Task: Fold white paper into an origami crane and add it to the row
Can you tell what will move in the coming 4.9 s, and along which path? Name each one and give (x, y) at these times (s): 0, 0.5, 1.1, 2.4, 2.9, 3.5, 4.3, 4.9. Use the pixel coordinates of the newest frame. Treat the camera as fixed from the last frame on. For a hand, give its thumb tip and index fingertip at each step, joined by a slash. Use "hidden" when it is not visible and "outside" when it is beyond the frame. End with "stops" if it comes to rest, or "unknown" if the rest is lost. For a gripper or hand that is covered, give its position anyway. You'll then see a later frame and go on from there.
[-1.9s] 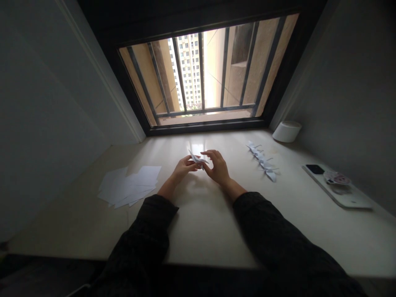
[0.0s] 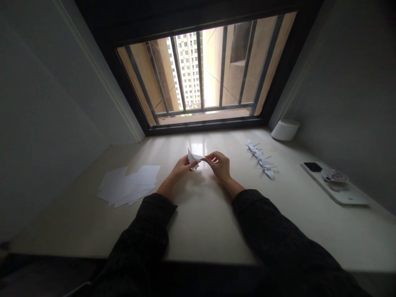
left hand: (198, 162)/(198, 159) (196, 158)/(191, 147) (197, 160)/(194, 151) (197, 159)/(195, 154) (195, 158)/(193, 149) (199, 163)/(199, 153) stops
right hand: (203, 157)/(206, 160) (204, 157)/(205, 157) (204, 158)/(204, 158) (202, 160)/(199, 157) (199, 161)/(199, 152) (199, 163)/(199, 157) stops

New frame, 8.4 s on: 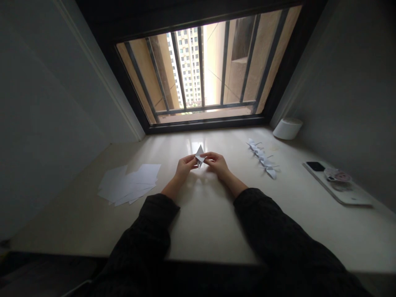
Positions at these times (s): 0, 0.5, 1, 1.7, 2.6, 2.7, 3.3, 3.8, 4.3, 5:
left hand: (199, 158)/(200, 156) (200, 159)/(199, 153) (200, 157)/(197, 150) (200, 158)/(200, 157) (199, 158)/(200, 158) (199, 157)/(200, 158) (195, 153)/(197, 153) (197, 154)/(198, 153) (196, 153)/(197, 154) (193, 152)/(195, 155)
right hand: (202, 160)/(200, 157) (203, 158)/(203, 155) (204, 156)/(204, 153) (203, 157)/(203, 155) (201, 159)/(200, 156) (201, 159)/(200, 155) (199, 162)/(201, 165) stops

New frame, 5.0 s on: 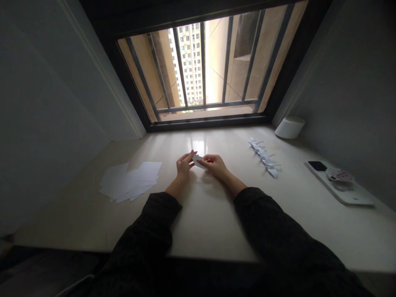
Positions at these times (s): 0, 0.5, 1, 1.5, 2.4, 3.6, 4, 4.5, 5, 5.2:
partly folded white origami paper: (198, 161) (197, 161) (204, 153) (202, 154) (202, 153) (211, 155) (205, 151) (208, 160) (207, 162) (205, 162)
left hand: (194, 151)/(196, 153) (192, 151)/(195, 153) (199, 153)/(200, 154) (202, 155)/(201, 158) (205, 158)/(205, 161) (208, 161)/(207, 164) (201, 157)/(200, 160) (202, 161)/(203, 164) (202, 162)/(202, 159) (200, 161)/(201, 157)
right hand: (199, 161)/(201, 165) (198, 161)/(201, 166) (205, 153)/(205, 158) (205, 153)/(203, 156) (205, 154)/(204, 156) (218, 146)/(211, 152) (210, 154)/(216, 139) (209, 166)/(207, 155) (206, 168)/(205, 158) (207, 167)/(205, 158)

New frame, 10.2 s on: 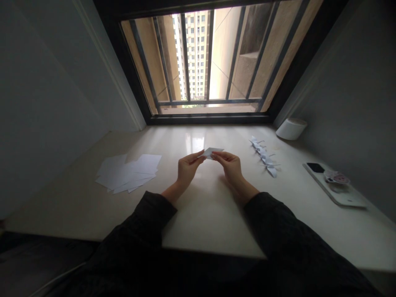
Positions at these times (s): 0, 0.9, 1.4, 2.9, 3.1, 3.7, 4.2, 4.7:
partly folded white origami paper: (210, 153) (207, 155) (209, 154) (213, 159) (210, 162) (206, 155) (207, 156) (209, 157)
left hand: (206, 158)/(203, 150) (208, 159)/(207, 159) (207, 157)/(209, 159) (209, 159)/(209, 160) (209, 160)/(208, 160) (206, 156)/(203, 155) (208, 158)/(207, 152) (209, 161)/(209, 156)

